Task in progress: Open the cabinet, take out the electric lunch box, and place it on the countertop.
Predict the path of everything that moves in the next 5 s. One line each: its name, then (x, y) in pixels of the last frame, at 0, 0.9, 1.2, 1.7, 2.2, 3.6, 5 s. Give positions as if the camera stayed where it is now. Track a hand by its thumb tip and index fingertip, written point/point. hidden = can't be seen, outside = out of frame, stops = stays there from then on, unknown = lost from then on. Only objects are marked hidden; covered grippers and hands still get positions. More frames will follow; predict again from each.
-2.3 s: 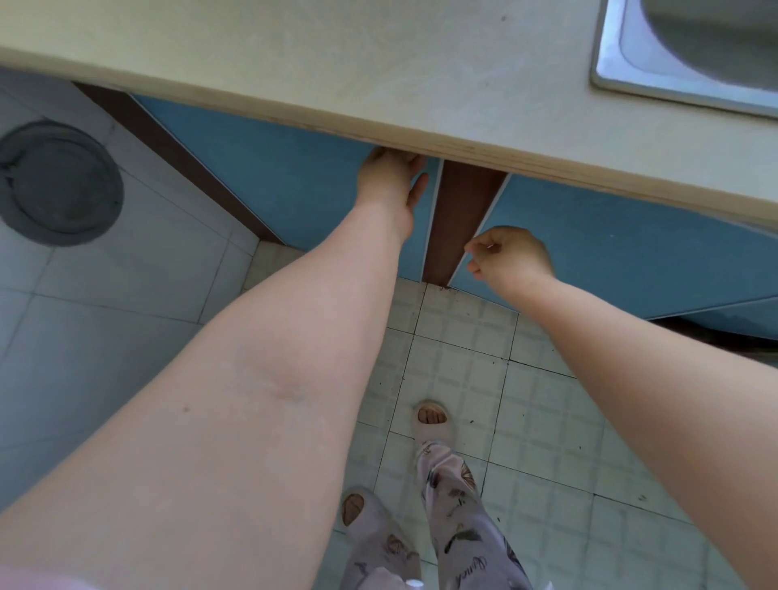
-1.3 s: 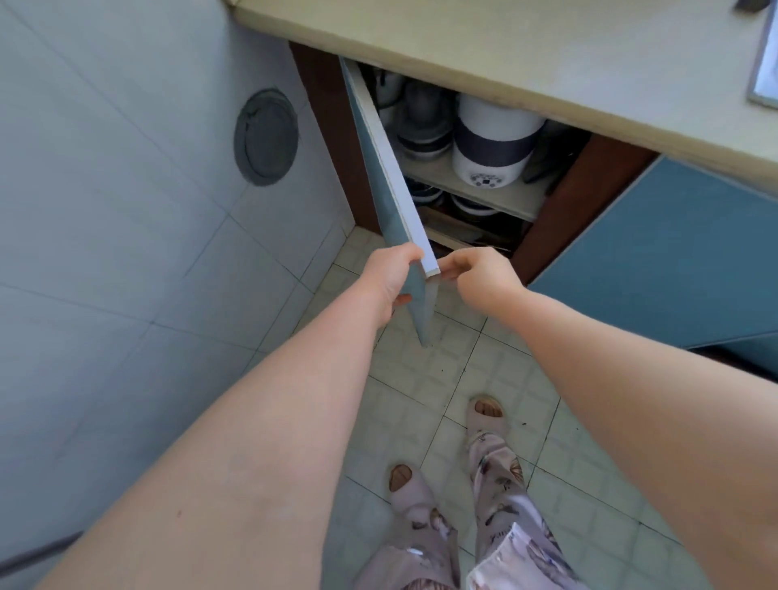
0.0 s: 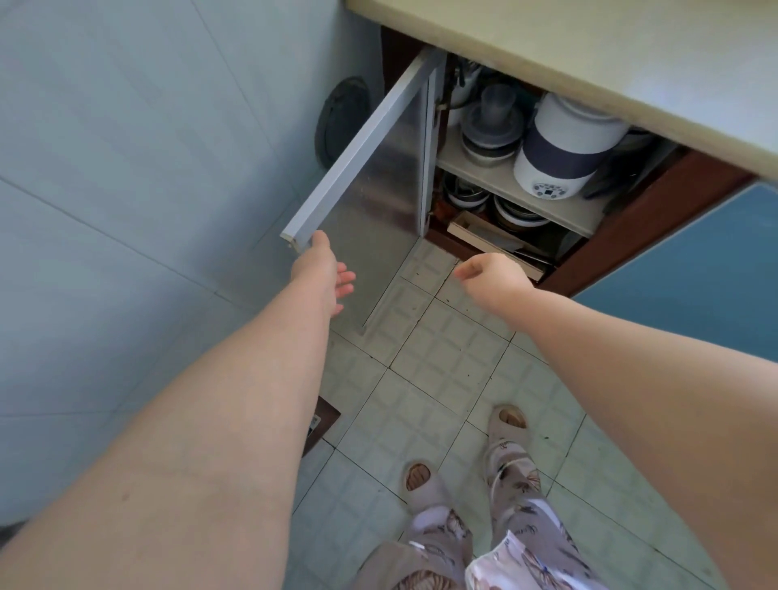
gray power cord: (614, 176) (614, 176) (614, 176) (614, 176) (614, 176) (560, 223) (611, 181)
left hand: (319, 234)/(346, 264) (512, 211)/(520, 223) (526, 212)/(530, 218) (563, 198)/(561, 203) (573, 202)/(573, 201) (529, 239)/(536, 240) (528, 140)/(530, 129)
right hand: (474, 279)/(452, 270) (582, 247)/(566, 240) (579, 244)/(568, 233) (586, 233)/(578, 218) (583, 233)/(586, 217) (563, 209)/(555, 216) (604, 158)/(593, 159)

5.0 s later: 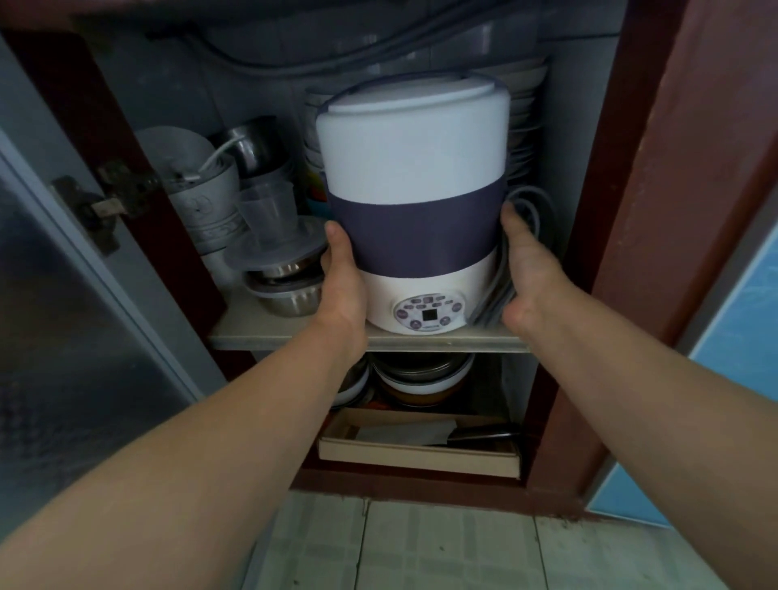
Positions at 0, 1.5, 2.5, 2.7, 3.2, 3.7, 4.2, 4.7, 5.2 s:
gray power cord: (517, 255) (747, 234) hidden hidden hidden hidden hidden hidden hidden

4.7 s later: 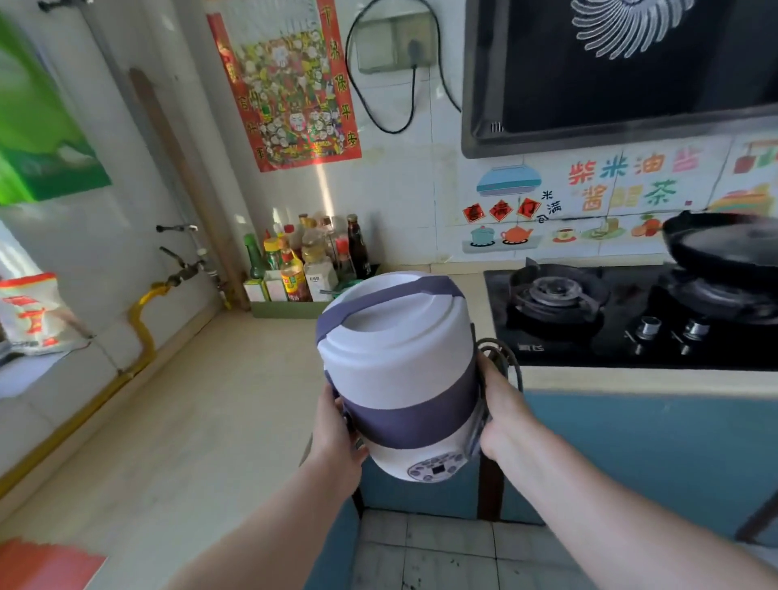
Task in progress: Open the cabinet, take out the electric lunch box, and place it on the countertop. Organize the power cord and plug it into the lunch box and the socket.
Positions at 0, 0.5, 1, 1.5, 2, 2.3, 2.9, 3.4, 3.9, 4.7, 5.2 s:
white and purple electric lunch box: (401, 375) (403, 289) (421, 274) stops
gray power cord: (500, 371) (461, 300) (468, 294) (468, 291) (468, 293) (474, 299) (443, 332) (455, 336) (461, 336) (369, 327) (324, 343)
left hand: (339, 373)/(371, 382) (360, 285)/(375, 289) (388, 271)/(395, 275) (391, 276)/(399, 276) (390, 276)/(397, 283) (381, 277)/(387, 292) (391, 298)/(395, 310) (437, 333)/(431, 338) (447, 345)/(451, 349) (330, 310)/(330, 316) (257, 327)/(265, 328)
right hand: (468, 345)/(457, 370) (448, 282)/(437, 294) (459, 273)/(449, 286) (458, 276)/(447, 287) (459, 276)/(454, 285) (471, 280)/(463, 290) (440, 327)/(437, 326) (484, 321)/(482, 319) (474, 352)/(469, 349) (401, 328)/(399, 335) (379, 341)/(373, 341)

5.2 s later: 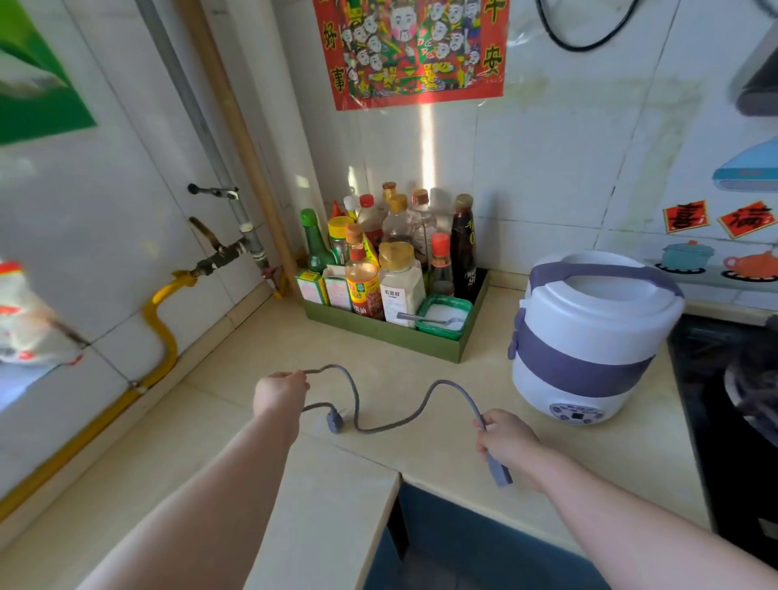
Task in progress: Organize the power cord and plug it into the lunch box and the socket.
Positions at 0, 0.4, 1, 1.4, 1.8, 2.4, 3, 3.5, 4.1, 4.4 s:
gray power cord: (395, 422) (412, 424) (455, 375) (481, 397) (532, 418) (515, 447) (525, 423) (506, 415) (478, 377) (440, 363)
left hand: (297, 376)/(309, 382) (391, 373)/(375, 367) (475, 419)/(465, 420) (434, 397)/(425, 402) (503, 405)/(496, 406) (482, 443)/(473, 438) (500, 411)/(492, 413) (478, 459)/(453, 397) (398, 360)/(405, 373) (349, 339)/(356, 353)
right hand: (484, 435)/(473, 432) (460, 397)/(447, 390) (500, 373)/(490, 367) (590, 449)/(568, 444) (642, 484)/(632, 491) (555, 426)/(557, 415) (570, 444)/(562, 416) (534, 397)/(532, 426) (579, 393)/(585, 420) (531, 391)/(523, 399)

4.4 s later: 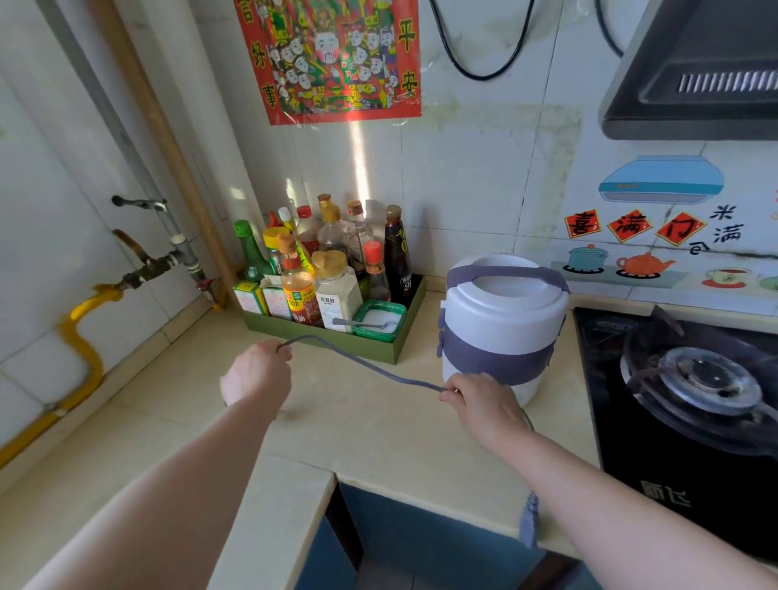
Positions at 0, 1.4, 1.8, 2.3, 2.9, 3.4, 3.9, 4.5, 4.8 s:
white and purple electric lunch box: (502, 328) (502, 328) (502, 328) (496, 329) (494, 331) (491, 347) stops
gray power cord: (365, 362) (314, 376) (342, 395) (388, 385) (411, 378) (324, 367) (322, 381) (337, 396) (334, 397)
left hand: (277, 345)/(285, 358) (298, 370)/(301, 361) (383, 310)/(387, 324) (414, 308)/(422, 312) (434, 327)/(440, 324) (425, 333)/(431, 347) (417, 350)/(427, 365) (417, 363)/(431, 373) (420, 366)/(432, 380)
right hand: (446, 383)/(441, 391) (367, 350)/(348, 364) (467, 395)/(464, 395) (547, 338)/(542, 344) (555, 345)/(544, 350) (563, 346)/(543, 356) (558, 334)/(540, 344) (563, 346)/(531, 356) (556, 329)/(526, 347)

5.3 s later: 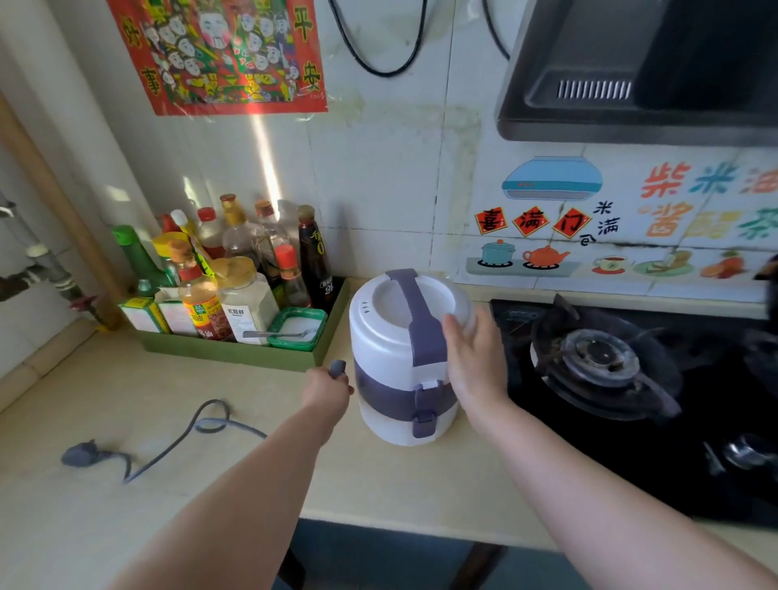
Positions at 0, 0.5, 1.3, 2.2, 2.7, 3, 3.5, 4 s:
white and purple electric lunch box: (410, 355) (393, 359) (373, 354) (372, 350) stops
gray power cord: (209, 420) (181, 414) (178, 412) (201, 406) (203, 400) (207, 399) stops
left hand: (339, 373)/(337, 374) (317, 409)/(313, 390) (321, 435)/(330, 417) (336, 415)/(332, 412) (337, 414)/(335, 410) (339, 412)/(335, 412) (349, 409)/(339, 410) (333, 418)/(331, 425)
right hand: (452, 312)/(459, 307) (353, 307)/(391, 286) (347, 330)/(370, 300) (338, 338)/(360, 274) stops

